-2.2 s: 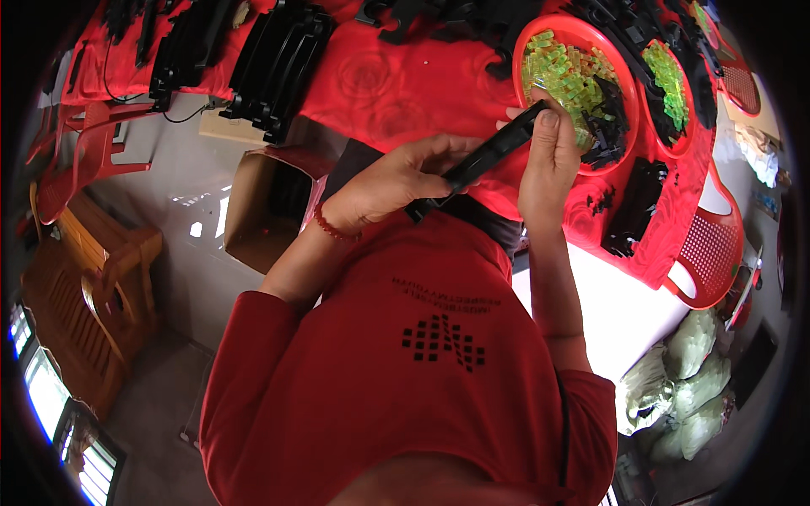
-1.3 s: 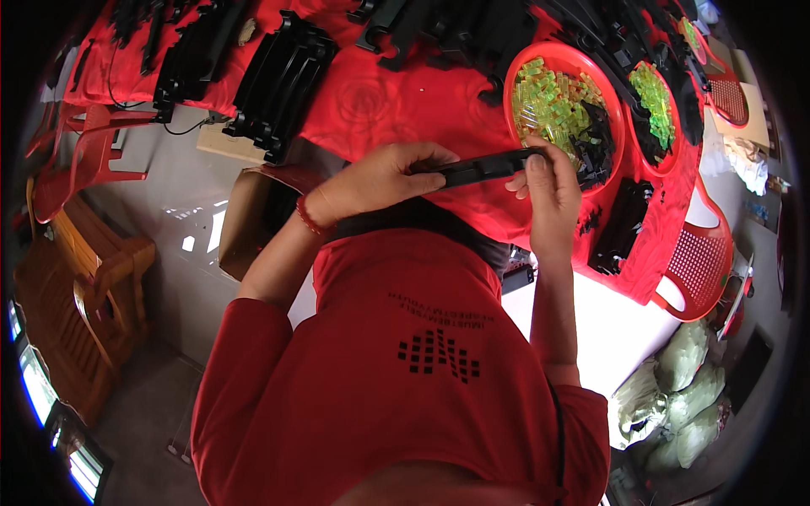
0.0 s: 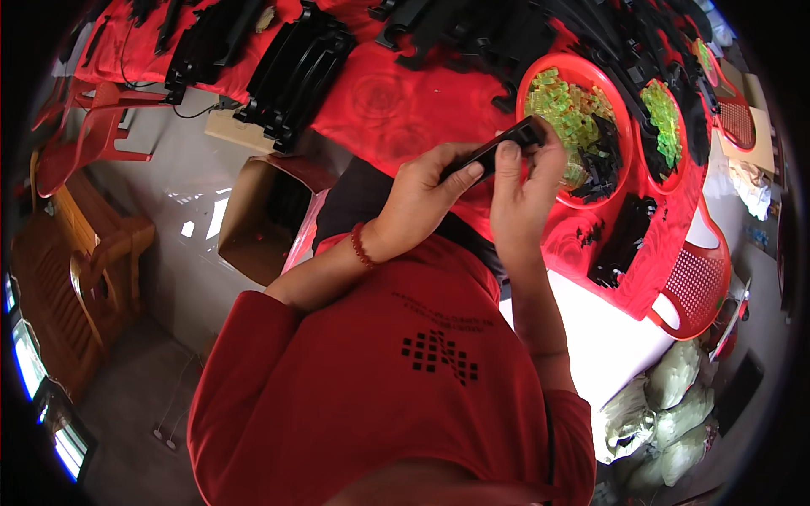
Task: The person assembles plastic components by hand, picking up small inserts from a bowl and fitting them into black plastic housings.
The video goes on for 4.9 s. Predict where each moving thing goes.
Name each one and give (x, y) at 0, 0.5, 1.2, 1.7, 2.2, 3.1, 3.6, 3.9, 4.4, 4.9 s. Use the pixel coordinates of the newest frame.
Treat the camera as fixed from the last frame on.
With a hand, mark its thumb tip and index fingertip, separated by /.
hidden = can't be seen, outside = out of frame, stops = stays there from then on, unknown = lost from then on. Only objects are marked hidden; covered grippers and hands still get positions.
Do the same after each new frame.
long black plastic housing: (487, 154) (492, 176) (486, 188) (483, 187) (445, 155) (463, 162) stops
small yellow-green vial insert: hidden hidden hidden hidden hidden hidden (576, 117) (493, 160) (485, 164) (481, 163)
left hand: (477, 173)/(480, 147) (470, 186)/(465, 158) (476, 186)/(492, 167) (454, 196)/(488, 169) (425, 170)/(434, 145) (456, 172)/(461, 147) (442, 176)/(452, 145) (438, 177)/(452, 162) stops
right hand: (506, 144)/(531, 122) (484, 179)/(522, 156) (520, 141)/(526, 143) (520, 132)/(520, 135) (585, 122)/(588, 104) (565, 112)/(566, 102) (564, 122)/(569, 108) (496, 167)/(502, 153) (484, 170)/(491, 160) (480, 168)/(483, 159)

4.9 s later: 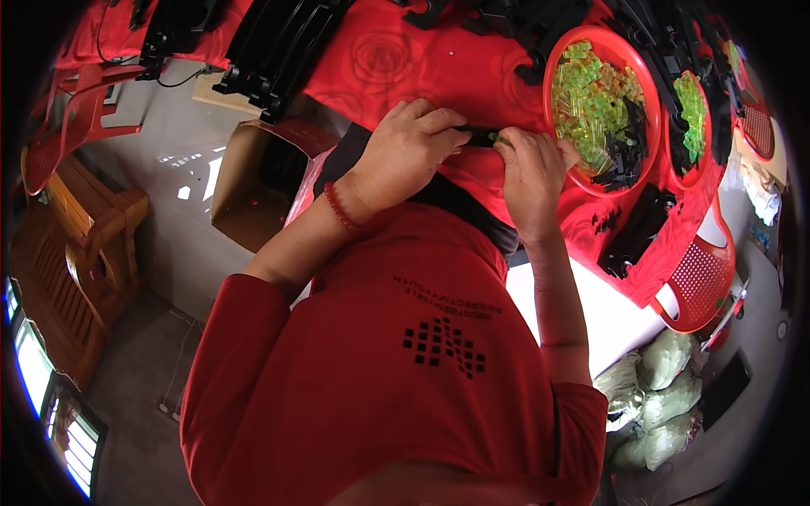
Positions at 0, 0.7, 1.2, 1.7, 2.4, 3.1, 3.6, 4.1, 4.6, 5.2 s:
long black plastic housing: (475, 134) (467, 133) (474, 102) (469, 146) (465, 147) (467, 145) (498, 141) (491, 184) (484, 148) (485, 149)
small yellow-green vial insert: (500, 138) (543, 142) (560, 156) (507, 157) (500, 159) (531, 143) hidden hidden hidden hidden
left hand: (451, 148)/(465, 138) (433, 150)/(440, 126) (466, 161)/(478, 156) (456, 163)/(464, 125) (448, 162)/(452, 135) (446, 154)/(453, 129) (457, 166)/(453, 135) (474, 156)/(496, 174) (461, 139)/(489, 141) (468, 149)/(488, 147)
right hand: (498, 143)/(503, 134) (546, 151)/(556, 141) (568, 166)/(574, 158) (508, 163)/(516, 154) (500, 161)/(506, 154) (527, 151)/(534, 142) (609, 122)/(616, 109) (574, 117)/(563, 113) (514, 169)/(530, 142) (480, 179)/(498, 137)

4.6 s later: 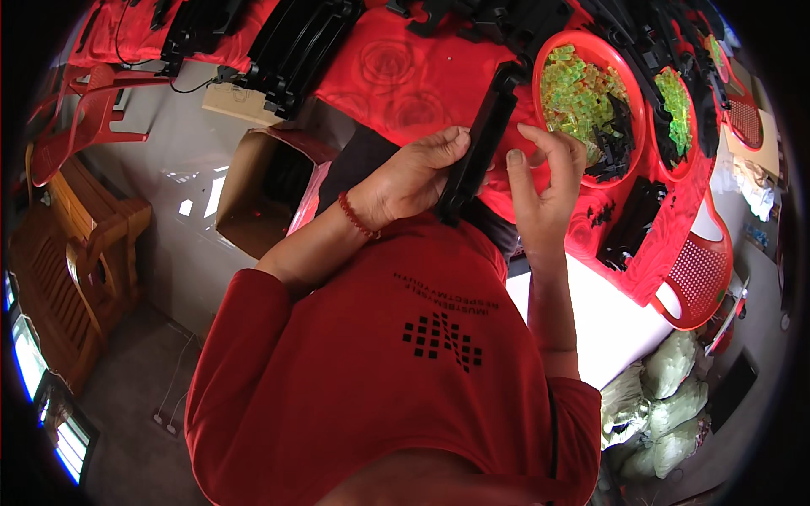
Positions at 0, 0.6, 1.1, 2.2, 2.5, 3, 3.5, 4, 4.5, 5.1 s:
long black plastic housing: (481, 142) (483, 143) (484, 142) (480, 137) (387, 107) (377, 123) (440, 144) (471, 136) (466, 141) (471, 131)
left hand: (460, 132)/(485, 136) (467, 144)/(484, 142) (467, 142)/(484, 144) (460, 138)/(472, 136) (360, 115)/(381, 115) (356, 125)/(377, 128) (434, 167)/(437, 145) (451, 149)/(466, 148) (446, 139)/(469, 140) (461, 150)/(466, 137)
right hand: (509, 156)/(522, 130) (478, 172)/(494, 130) (476, 170)/(497, 135) (468, 167)/(489, 130) (464, 94)/(473, 71) (445, 76)/(459, 76) (595, 220)/(597, 221) (606, 217)/(609, 211) (527, 160)/(527, 145) (471, 168)/(485, 123)

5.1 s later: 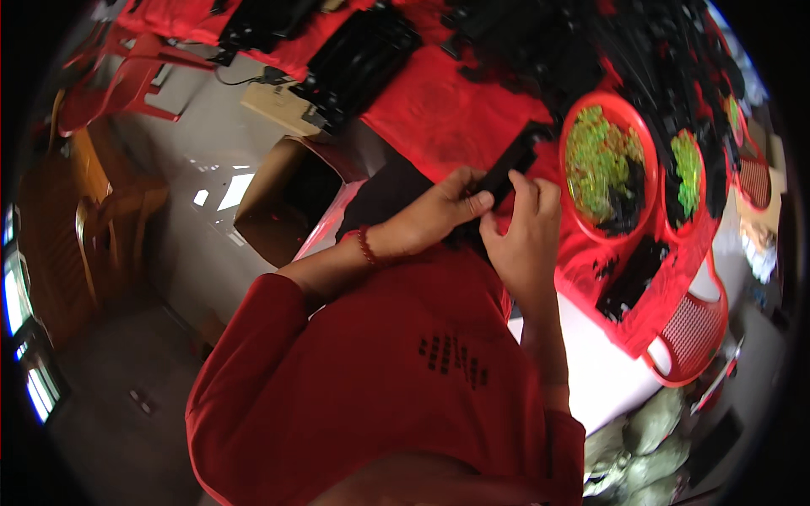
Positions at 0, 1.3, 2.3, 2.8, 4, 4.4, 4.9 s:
long black plastic housing: (500, 177) (476, 162) (357, 43) (363, 41) (379, 55) stops
long black plastic housing: hidden hidden hidden hidden outside (539, 185) (534, 155)
left hand: (490, 195)/(495, 182) (472, 176)/(473, 163) (362, 79)/(354, 45) (356, 77)/(343, 44) outside (514, 167)/(551, 168) (530, 168)/(532, 167)
right hand: (496, 212)/(516, 172) (479, 199)/(499, 155) (514, 189)/(509, 172) (511, 190)/(509, 172) (506, 198)/(504, 181) (582, 206)/(556, 179) (522, 205)/(533, 178)

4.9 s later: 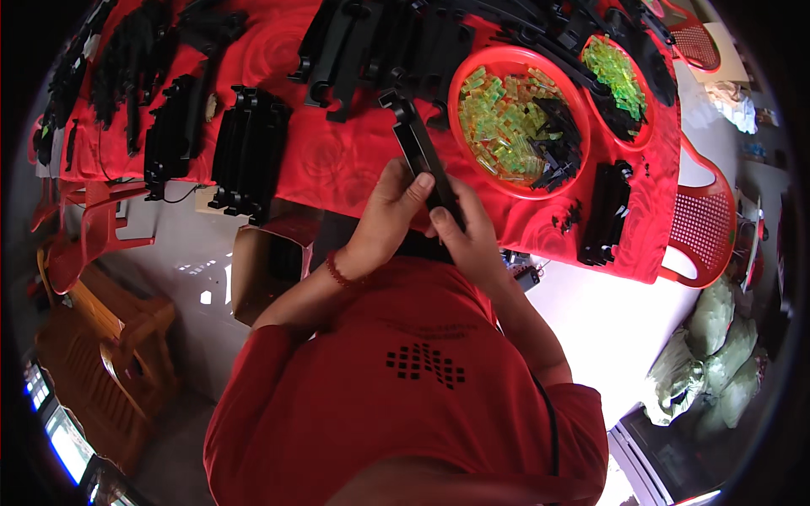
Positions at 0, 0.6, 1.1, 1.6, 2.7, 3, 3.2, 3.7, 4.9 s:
long black plastic housing: (424, 158) (414, 171) (422, 165) (427, 171) (421, 167) (415, 161) (418, 160) (424, 159) (432, 172)
left hand: (422, 174)/(430, 168) (408, 170)/(417, 169) (420, 193)/(421, 162) (418, 199)/(423, 165) (417, 197)/(422, 158) (414, 198)/(418, 145) (413, 200)/(418, 146) (418, 203)/(423, 150) (426, 210)/(429, 151)
right hand: (433, 211)/(436, 178) (512, 149)/(513, 139) (480, 120)/(493, 116) (436, 152)/(443, 144) (426, 172)/(430, 151) (418, 166)/(425, 152) (417, 166)/(425, 156) (421, 166)/(432, 163) (428, 183)/(429, 175)

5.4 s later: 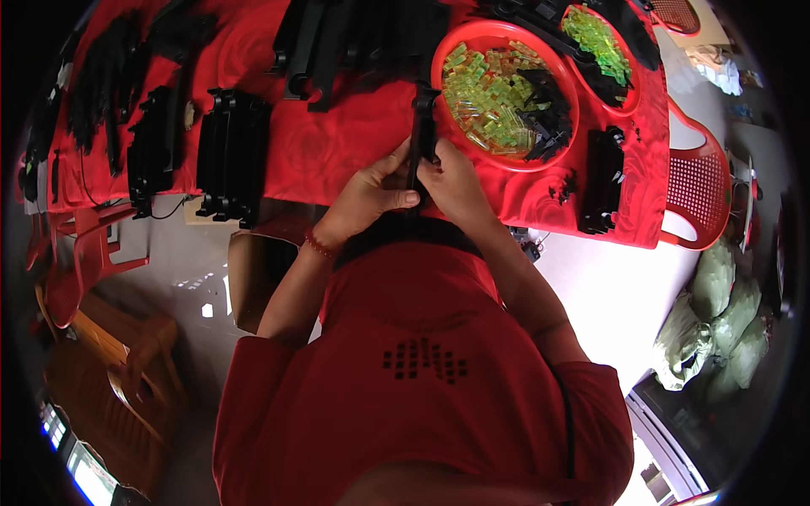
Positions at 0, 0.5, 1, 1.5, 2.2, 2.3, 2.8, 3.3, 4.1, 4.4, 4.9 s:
long black plastic housing: (420, 152) (411, 152) (417, 151) (415, 155) (407, 166) (408, 167) (413, 167) (416, 171) (420, 173) (421, 177) (417, 183)
small black plastic clip: hidden hidden hidden (540, 74) (462, 120) (458, 123) (436, 141) (424, 145) (418, 169) (418, 170) hidden
left hand: (417, 199)/(415, 140) (408, 191)/(406, 138) (413, 192)/(408, 139) (408, 189)/(409, 144) (406, 195)/(411, 158) (406, 195)/(411, 159) (409, 199)/(414, 159) (412, 200)/(416, 166) (415, 202)/(419, 168) (416, 203)/(421, 170) (421, 211)/(425, 182)
right hand: (419, 160)/(426, 156) (537, 90)/(540, 80) (544, 84)/(539, 71) (545, 82)/(541, 65) (469, 114)/(464, 100) (465, 118)/(459, 99) (443, 135)/(439, 117) (438, 130)/(437, 125) (423, 160)/(424, 158) (419, 158)/(421, 156) (418, 162)/(421, 163)

